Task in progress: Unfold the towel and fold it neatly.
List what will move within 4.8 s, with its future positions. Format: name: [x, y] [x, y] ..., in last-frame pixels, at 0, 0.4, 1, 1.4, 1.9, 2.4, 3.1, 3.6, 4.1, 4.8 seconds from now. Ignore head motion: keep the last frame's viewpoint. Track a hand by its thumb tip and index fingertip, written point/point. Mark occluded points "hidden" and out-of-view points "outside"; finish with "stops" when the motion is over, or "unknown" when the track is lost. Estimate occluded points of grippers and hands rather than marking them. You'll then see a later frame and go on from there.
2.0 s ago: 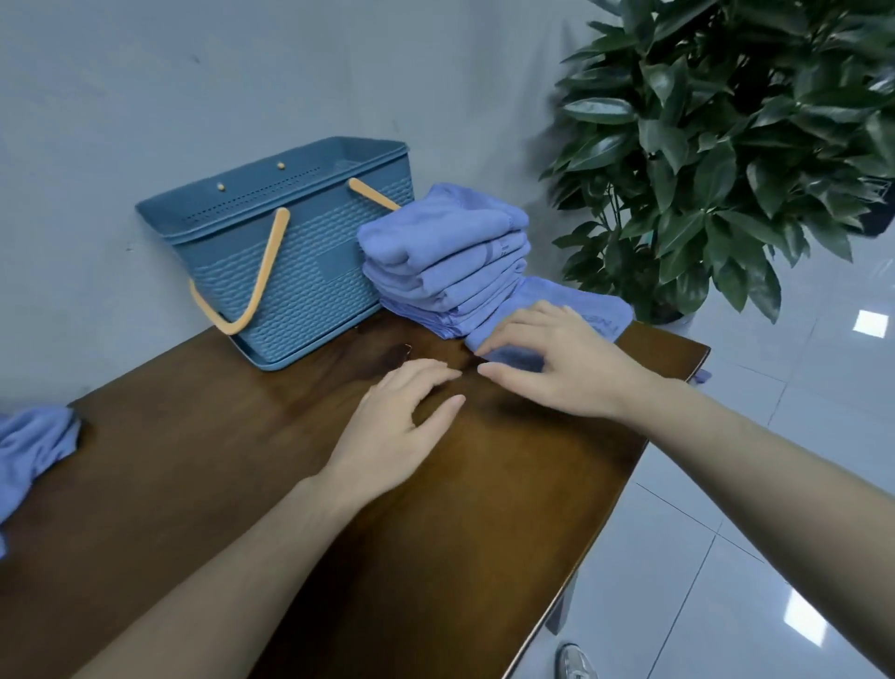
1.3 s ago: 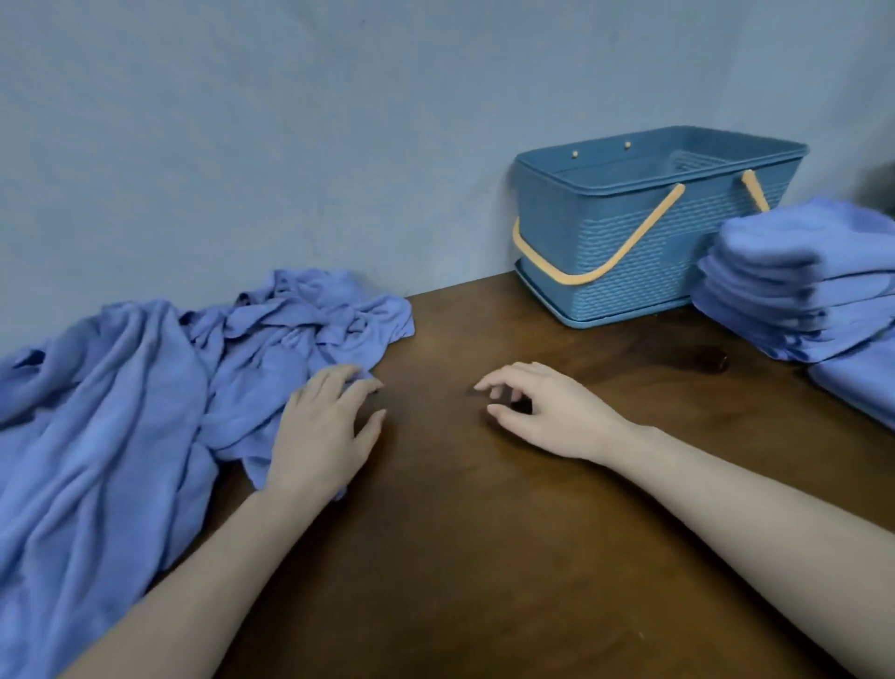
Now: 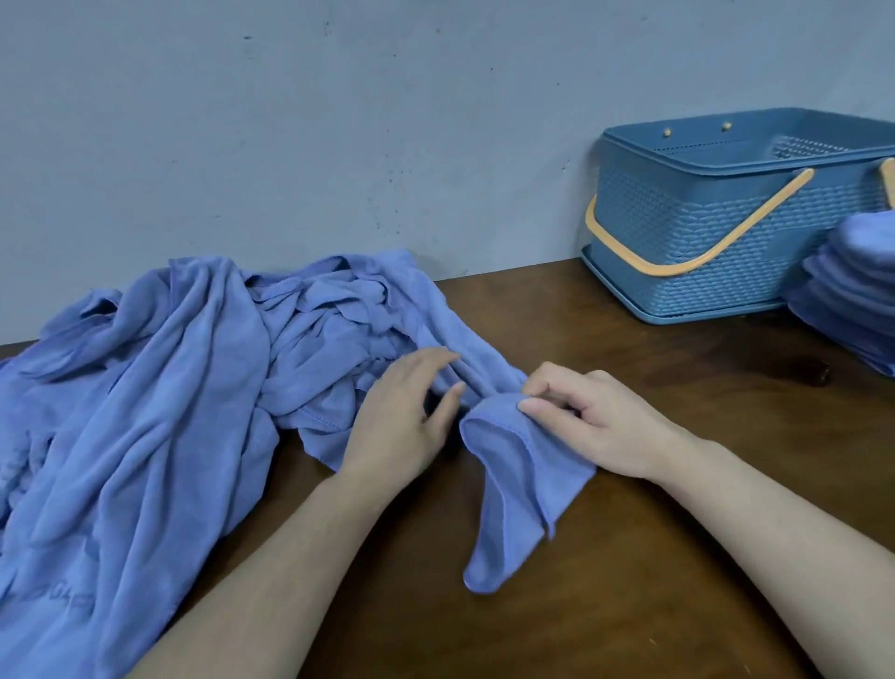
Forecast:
blue towel: [496, 406] [513, 441] [571, 489] [584, 508] [631, 553] [639, 542] [629, 528] [620, 525] [578, 488] [554, 472]
left hand: [458, 386]/[455, 362] [468, 400]/[453, 412] [458, 381]/[428, 421] [465, 385]/[442, 422] [500, 397]/[450, 423] [511, 370]/[501, 370] [511, 358]/[490, 311] [434, 378]/[471, 336] [454, 352]/[429, 297] [498, 350]/[492, 342]
right hand: [524, 400]/[528, 408] [536, 424]/[509, 389] [542, 412]/[516, 393] [533, 425]/[511, 401] [539, 433]/[538, 440] [537, 388]/[543, 386] [557, 383]/[548, 331] [547, 393]/[541, 360] [597, 313]/[595, 305] [547, 317]/[538, 305]

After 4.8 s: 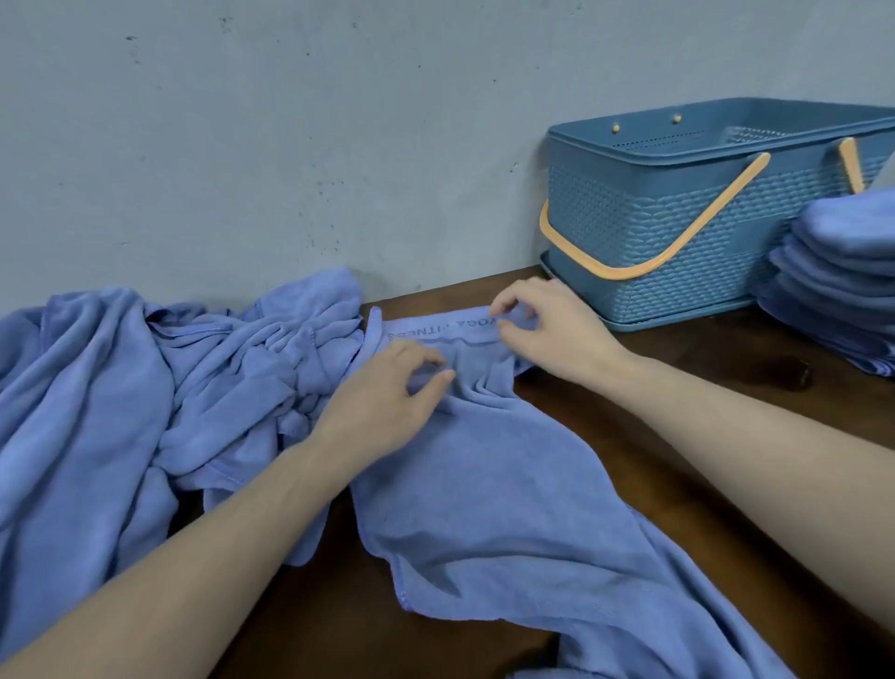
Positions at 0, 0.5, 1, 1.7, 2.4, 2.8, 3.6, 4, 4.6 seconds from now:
blue towel: [517, 511] [534, 489] [508, 487] [461, 468] [490, 493] [498, 488] [468, 445] [517, 518] outside
left hand: [445, 374]/[441, 364] [490, 434]/[479, 393] [437, 390]/[442, 365] [444, 493]/[446, 475] [481, 562]/[459, 576] [451, 503]/[435, 489] [419, 434]/[401, 398] [438, 504]/[443, 478] [421, 581]/[434, 587]
right hand: [499, 332]/[489, 320] [525, 346]/[515, 348] [531, 473]/[513, 435] [543, 576]/[510, 500] [616, 439]/[638, 462] [604, 441]/[616, 467] [523, 464]/[513, 390] [619, 516]/[644, 515] [686, 574]/[691, 615]

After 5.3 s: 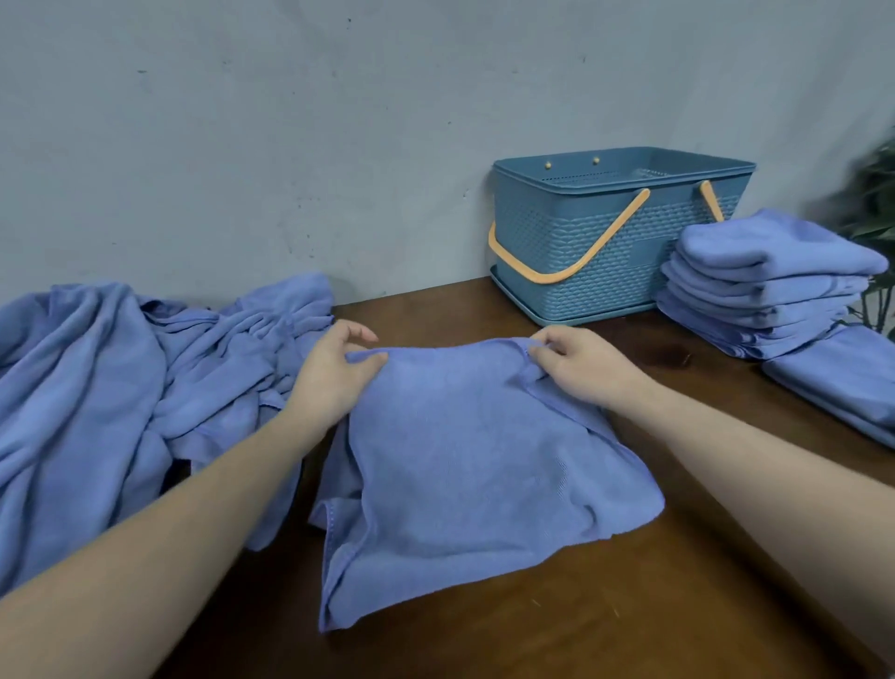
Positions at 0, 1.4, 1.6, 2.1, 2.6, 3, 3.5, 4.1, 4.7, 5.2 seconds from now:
blue towel: [468, 462] [473, 471] [472, 472] [475, 461] [477, 463] [453, 451] [455, 448] [464, 470] [471, 476] [491, 523]
left hand: [384, 356]/[375, 342] [393, 392]/[386, 393] [371, 372]/[358, 390] [358, 355]/[365, 362] [378, 346]/[375, 355] [366, 347]/[362, 342] [354, 406]/[356, 383] [367, 533]/[369, 508] [331, 494]/[344, 468] [344, 541]/[364, 546]
right hand: [527, 348]/[526, 359] [517, 404]/[546, 381] [533, 392]/[548, 383] [573, 338]/[567, 346] [578, 341]/[579, 354] [553, 346]/[559, 348] [583, 366]/[599, 389] [562, 497]/[575, 502] [621, 478]/[636, 486] [685, 552]/[684, 534]

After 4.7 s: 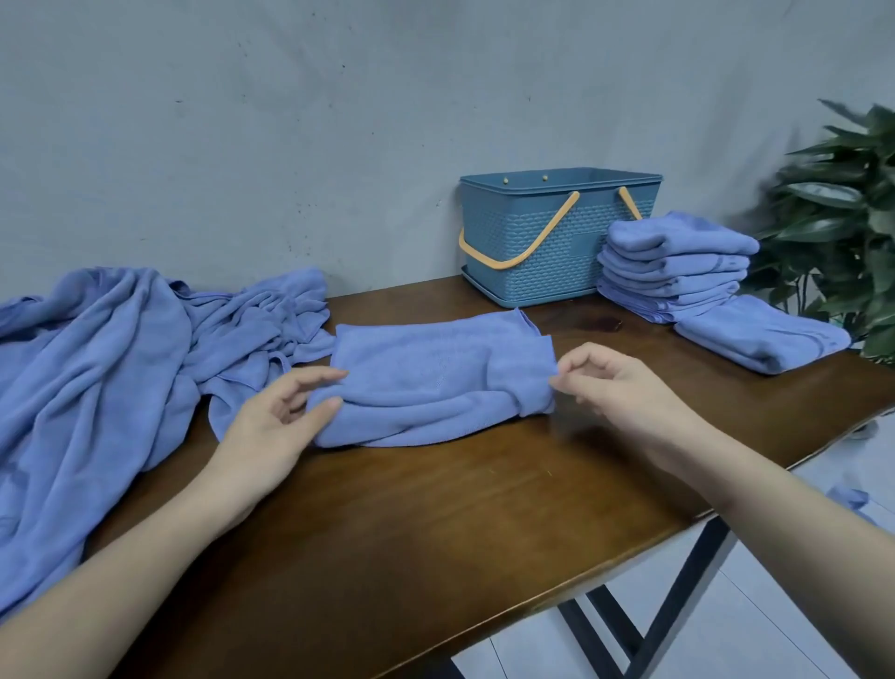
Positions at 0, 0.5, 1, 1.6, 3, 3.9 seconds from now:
blue towel: [441, 381] [456, 412] [457, 415] [466, 440] [466, 434] [443, 403]
left hand: [335, 400]/[346, 374] [346, 433]/[362, 429] [329, 440]/[329, 422] [320, 543]/[335, 493] [305, 418]/[340, 415] [344, 384]/[360, 376]
right hand: [551, 381]/[561, 384] [596, 427]/[595, 415] [596, 410]/[593, 402] [634, 508]/[616, 498] [611, 419]/[596, 403] [523, 359]/[511, 339]

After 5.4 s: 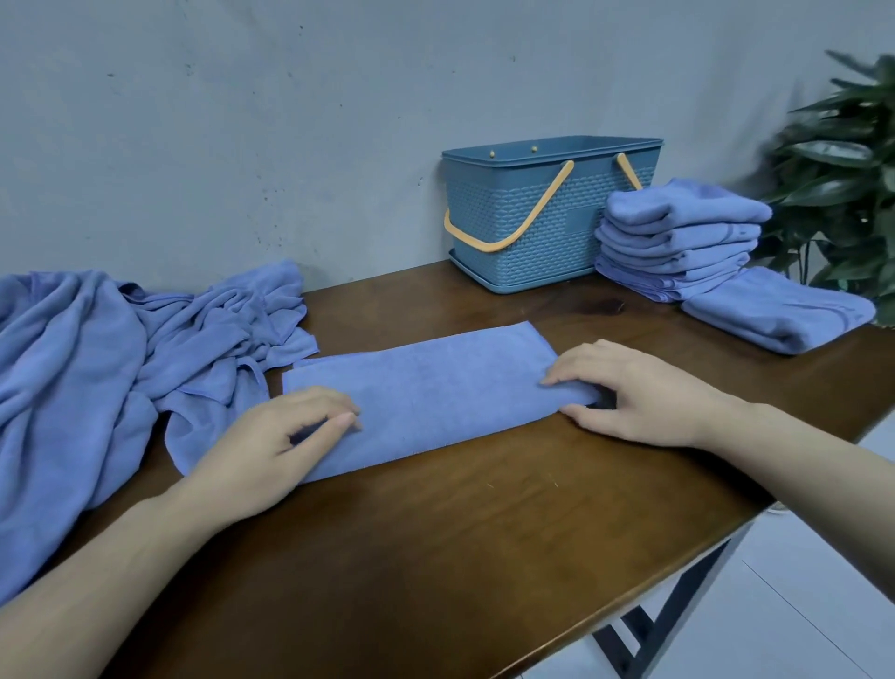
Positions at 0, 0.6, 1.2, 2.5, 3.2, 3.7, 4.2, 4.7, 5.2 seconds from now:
blue towel: [434, 395] [433, 394] [388, 411] [356, 406] [404, 396] [580, 367] [770, 311] [746, 315] [744, 298]
left hand: [351, 415]/[361, 436] [349, 385]/[377, 412] [406, 359]/[397, 322] [324, 398]/[291, 366] [363, 378]/[432, 337] [556, 328]/[533, 289] [720, 272]/[738, 249] [714, 290]/[705, 277] [643, 306]/[629, 300]
right hand: [566, 411]/[543, 387] [537, 345]/[541, 360] [409, 401]/[397, 332] [414, 400]/[392, 383] [437, 371]/[448, 289] [638, 278]/[619, 276] [795, 243]/[825, 267] [771, 270]/[796, 281] [725, 277]/[708, 270]

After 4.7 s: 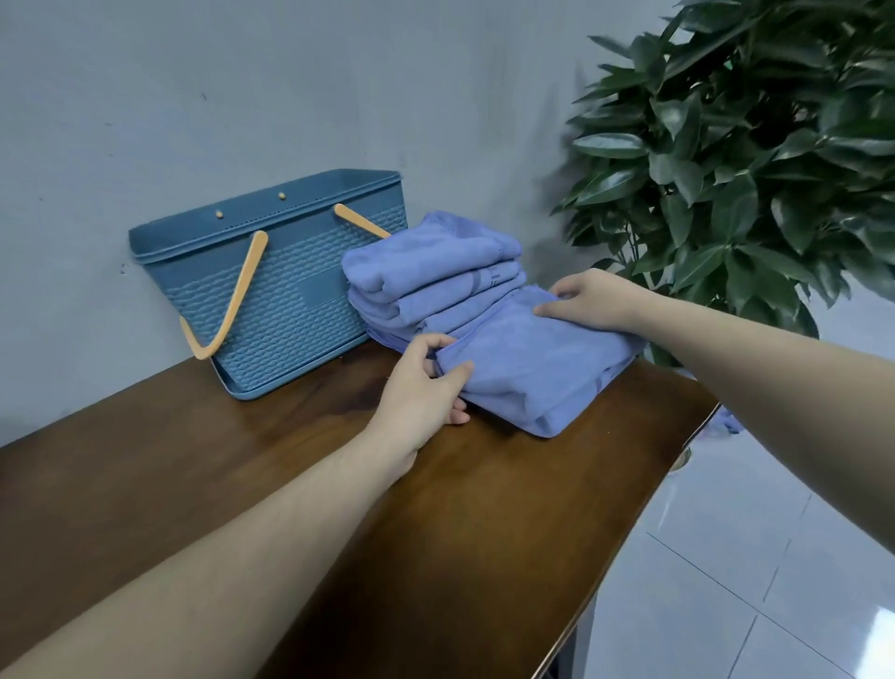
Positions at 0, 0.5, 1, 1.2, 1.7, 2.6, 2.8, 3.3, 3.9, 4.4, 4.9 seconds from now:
blue towel: [538, 353] [530, 333] stops
blue towel: hidden hidden hidden hidden outside outside outside outside outside [52, 669] [30, 639]
left hand: [466, 358]/[456, 343] [361, 419]/[353, 408] [30, 619]/[18, 620] outside outside outside outside outside outside outside outside
right hand: [536, 311]/[564, 317] [448, 362]/[434, 352] [112, 594]/[97, 580] [2, 621]/outside outside outside outside outside outside outside [44, 525]/outside

